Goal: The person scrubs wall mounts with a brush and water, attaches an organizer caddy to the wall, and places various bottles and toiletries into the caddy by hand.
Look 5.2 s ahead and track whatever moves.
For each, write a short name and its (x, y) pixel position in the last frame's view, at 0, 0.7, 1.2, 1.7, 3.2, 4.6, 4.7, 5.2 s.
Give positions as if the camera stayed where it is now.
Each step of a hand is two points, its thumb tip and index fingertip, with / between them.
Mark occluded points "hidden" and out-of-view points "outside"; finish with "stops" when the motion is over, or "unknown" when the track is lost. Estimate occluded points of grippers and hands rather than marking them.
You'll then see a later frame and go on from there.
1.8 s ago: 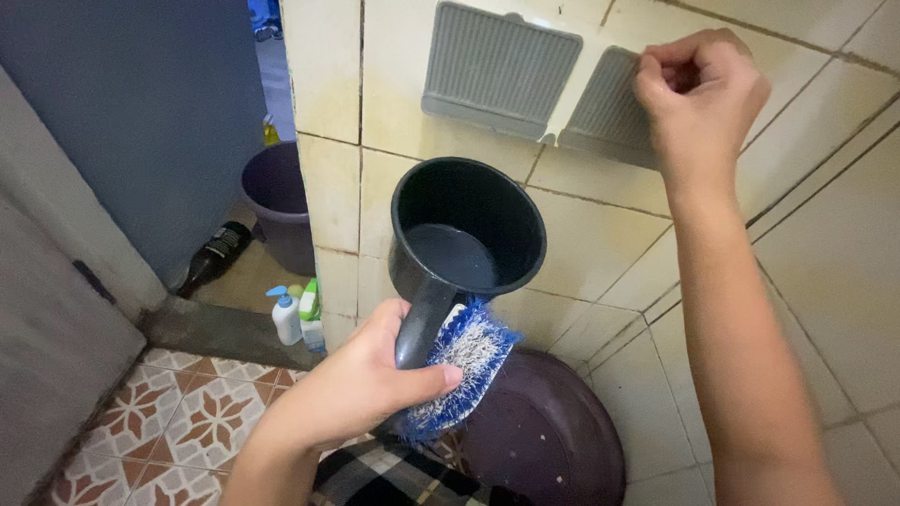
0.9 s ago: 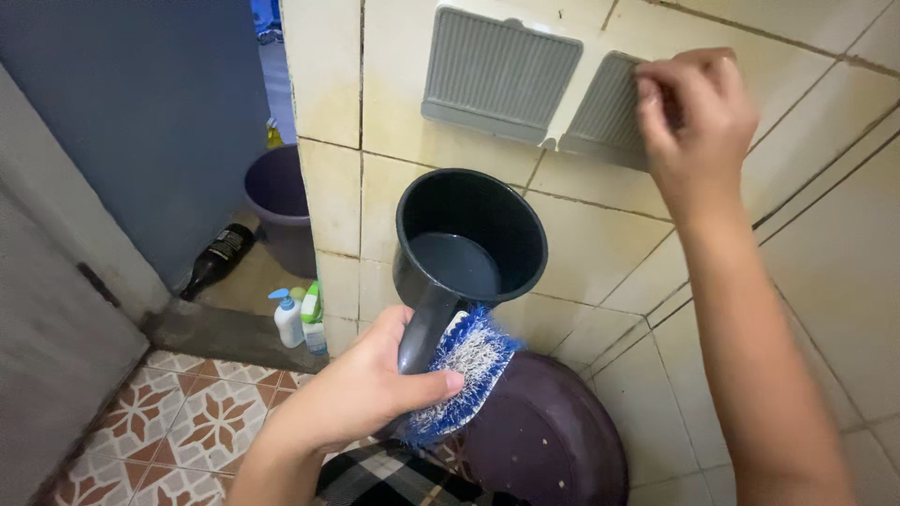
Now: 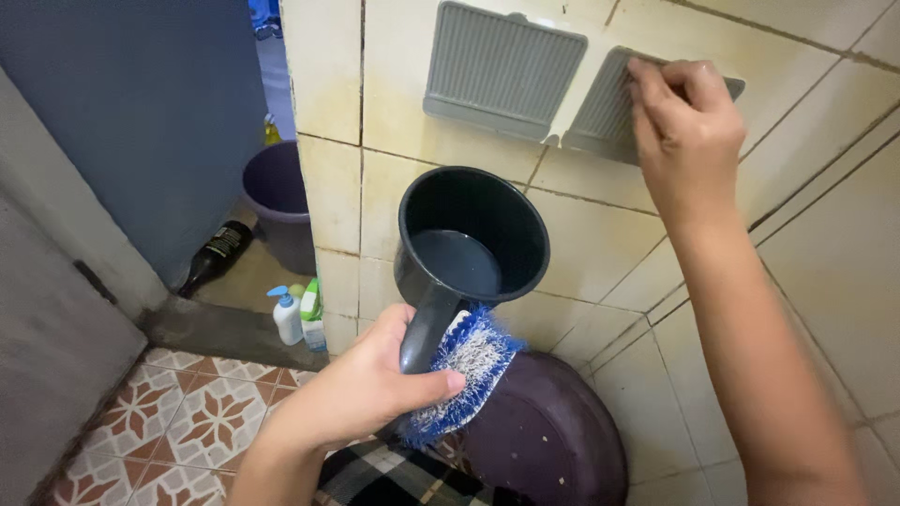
dark plastic water dipper: (465, 260) (467, 260) (475, 262) (477, 265) (431, 240) (448, 241) (452, 238) (455, 233)
white scrub brush with blue bristles: (467, 371) (469, 372) (480, 377) (481, 379) (535, 325) (606, 152) (579, 149) (588, 142)
left hand: (464, 379)/(443, 337) (466, 382)/(445, 342) (471, 388)/(451, 343) (475, 392)/(452, 349) (470, 333)/(454, 319) (469, 336)/(456, 333) (468, 338)/(455, 335) (466, 339)/(461, 327)
right hand: (641, 88)/(633, 73) (630, 121)/(627, 109) (624, 140)/(629, 138) (626, 136)/(632, 133) (567, 296)/(507, 287) (560, 177)/(587, 137) (540, 176)/(555, 134) (544, 169)/(567, 128)

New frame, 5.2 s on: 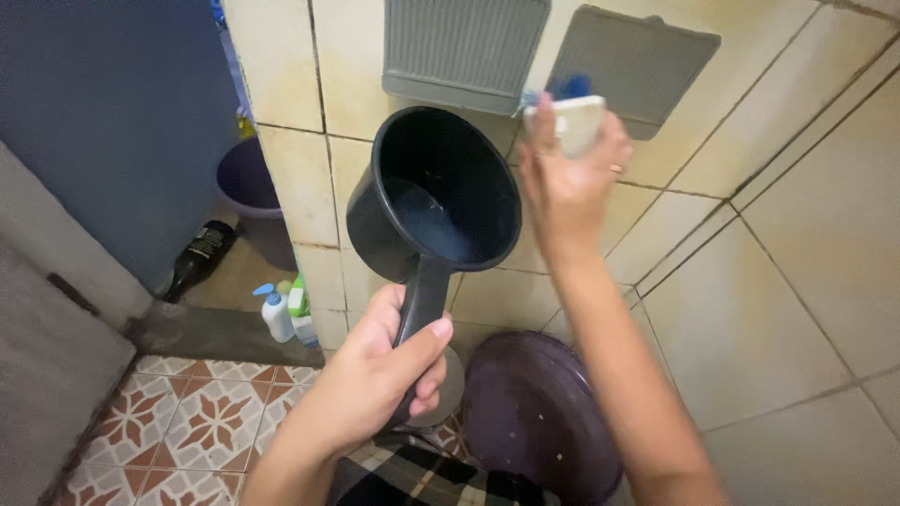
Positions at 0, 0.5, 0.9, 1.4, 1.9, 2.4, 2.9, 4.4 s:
dark plastic water dipper: (432, 218) (425, 222) (428, 221) (425, 224) (427, 224) (423, 234) stops
white scrub brush with blue bristles: (567, 119) (563, 125) (559, 145) (606, 131) (645, 127) (566, 118) (536, 115) (571, 116)
left hand: (446, 325)/(441, 314) (436, 326)/(429, 323) (434, 326)/(425, 323) (431, 329)/(425, 323) (432, 334)/(427, 324) (434, 333)/(422, 328) (433, 334)/(425, 324) (430, 339)/(423, 329)
right hand: (525, 150)/(544, 105) (518, 157)/(526, 110) (546, 172)/(528, 148) (582, 175)/(558, 144) (591, 147)/(601, 108) (551, 157)/(524, 118) (530, 137)/(488, 94) (549, 180)/(518, 125)

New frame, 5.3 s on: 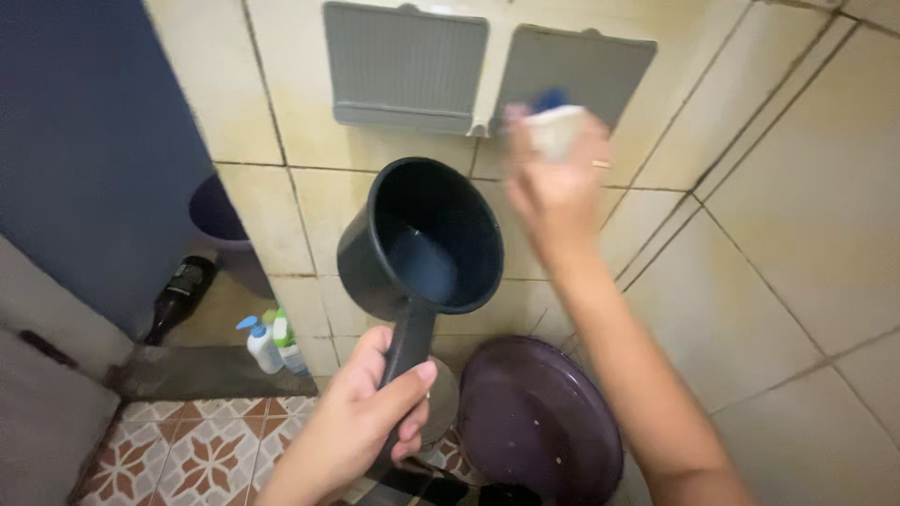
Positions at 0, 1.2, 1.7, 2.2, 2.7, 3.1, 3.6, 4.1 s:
white scrub brush with blue bristles: (551, 128) (605, 157) (611, 152) (578, 68) (576, 66) (553, 93) (552, 71) (592, 42)
left hand: (430, 368)/(418, 364) (425, 359)/(413, 364) (423, 359)/(414, 366) (419, 362)/(410, 369) (423, 362)/(414, 364) (422, 360)/(411, 365) (418, 361)/(409, 363) (414, 359)/(401, 365)
right hand: (512, 166)/(513, 113) (575, 176)/(610, 118) (578, 185)/(602, 119) (536, 122)/(555, 41) (533, 125)/(555, 52) (518, 153)/(521, 71) (514, 121)/(533, 34) (553, 87)/outside

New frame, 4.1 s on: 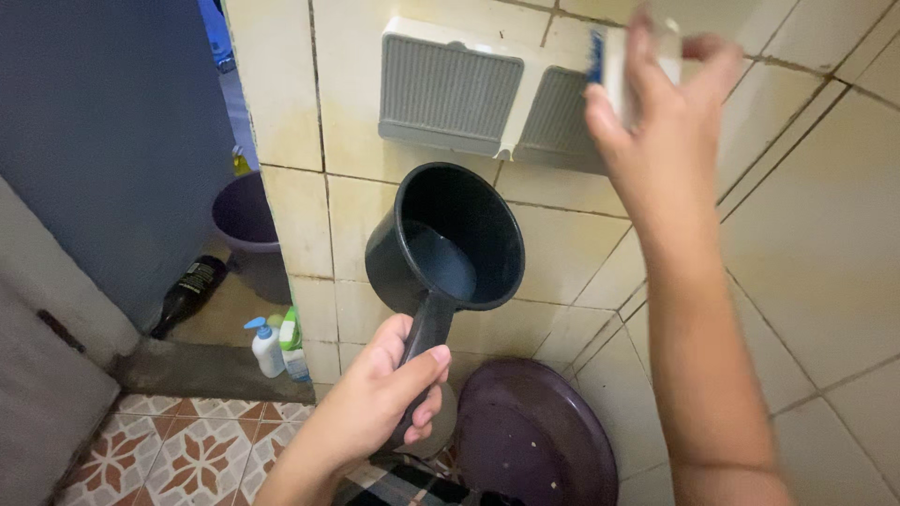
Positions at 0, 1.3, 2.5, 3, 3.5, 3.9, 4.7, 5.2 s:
dark plastic water dipper: (444, 260) (444, 259) (425, 269) (421, 267) (420, 269) (411, 267) (415, 255) (419, 262)
white scrub brush with blue bristles: (630, 67) (585, 142) (539, 276) (578, 181) (550, 161) (604, 165) (563, 45) (508, 32)
left hand: (447, 349)/(432, 355) (444, 351)/(431, 356) (404, 360)/(402, 368) (412, 361)/(405, 373) (408, 362)/(404, 372) (395, 361)/(395, 367) (391, 353)/(390, 367) (397, 358)/(393, 368)
right hand: (591, 106)/(634, 31) (560, 199)/(560, 139) (549, 263)/(556, 246) (546, 206)/(559, 173) (531, 191)/(535, 157) (568, 190)/(581, 155) (584, 70)/(625, 3) (527, 43)/(518, 17)

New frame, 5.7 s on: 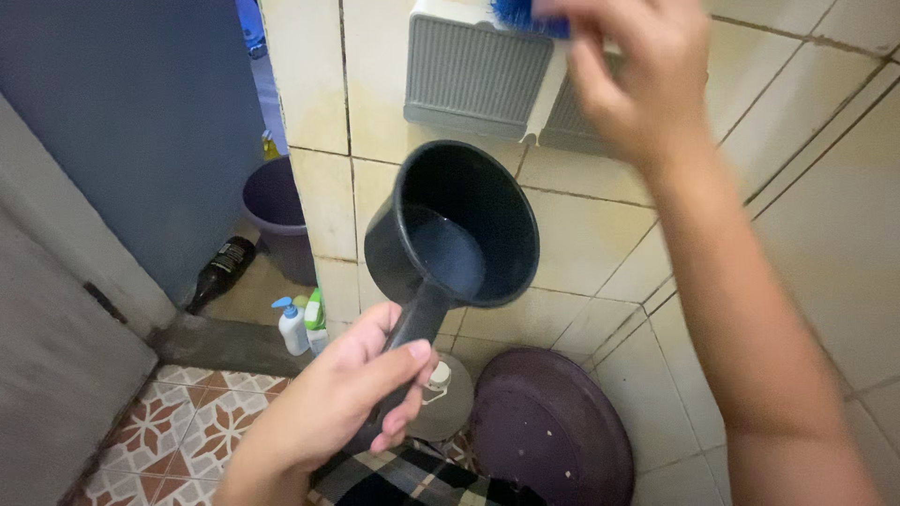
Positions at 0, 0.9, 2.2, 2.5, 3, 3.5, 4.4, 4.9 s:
dark plastic water dipper: (449, 250) (473, 288) (455, 296) (454, 289) (447, 297) (456, 292) stops
white scrub brush with blue bristles: (545, 16) (562, 41) stops
left hand: (421, 348)/(417, 353) (461, 372)/(447, 378) (451, 368)/(436, 377) (449, 365)/(435, 376) (459, 373)/(443, 384) (456, 369)/(439, 378) (458, 371)/(441, 381) (451, 366)/(437, 371)

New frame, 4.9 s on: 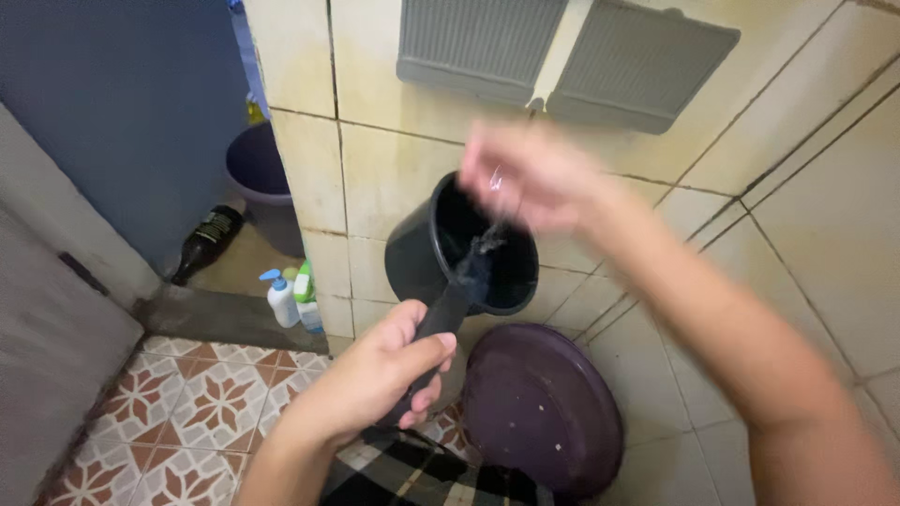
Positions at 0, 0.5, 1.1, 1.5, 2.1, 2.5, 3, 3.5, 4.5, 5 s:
dark plastic water dipper: (457, 261) (456, 262) (442, 278) (462, 268) (463, 267) (471, 281) (475, 281) (475, 281) (459, 258) (465, 255)
left hand: (452, 342)/(437, 347) (449, 340)/(433, 349) (458, 355)/(438, 365) (454, 347)/(436, 361) (451, 347)/(437, 355) (463, 372)/(443, 375) (458, 361)/(438, 369) (457, 361)/(434, 370) (459, 359)/(445, 359) (446, 357)/(434, 358)
right hand: (479, 153)/(478, 176) (567, 133)/(533, 88) (447, 298)/(440, 282) (554, 115)/(548, 143) (681, 123)/(715, 109) (461, 282)/(462, 274) (534, 168)/(537, 186) (671, 19)/(680, 15) (453, 256)/(450, 272) (617, 47)/(622, 34)

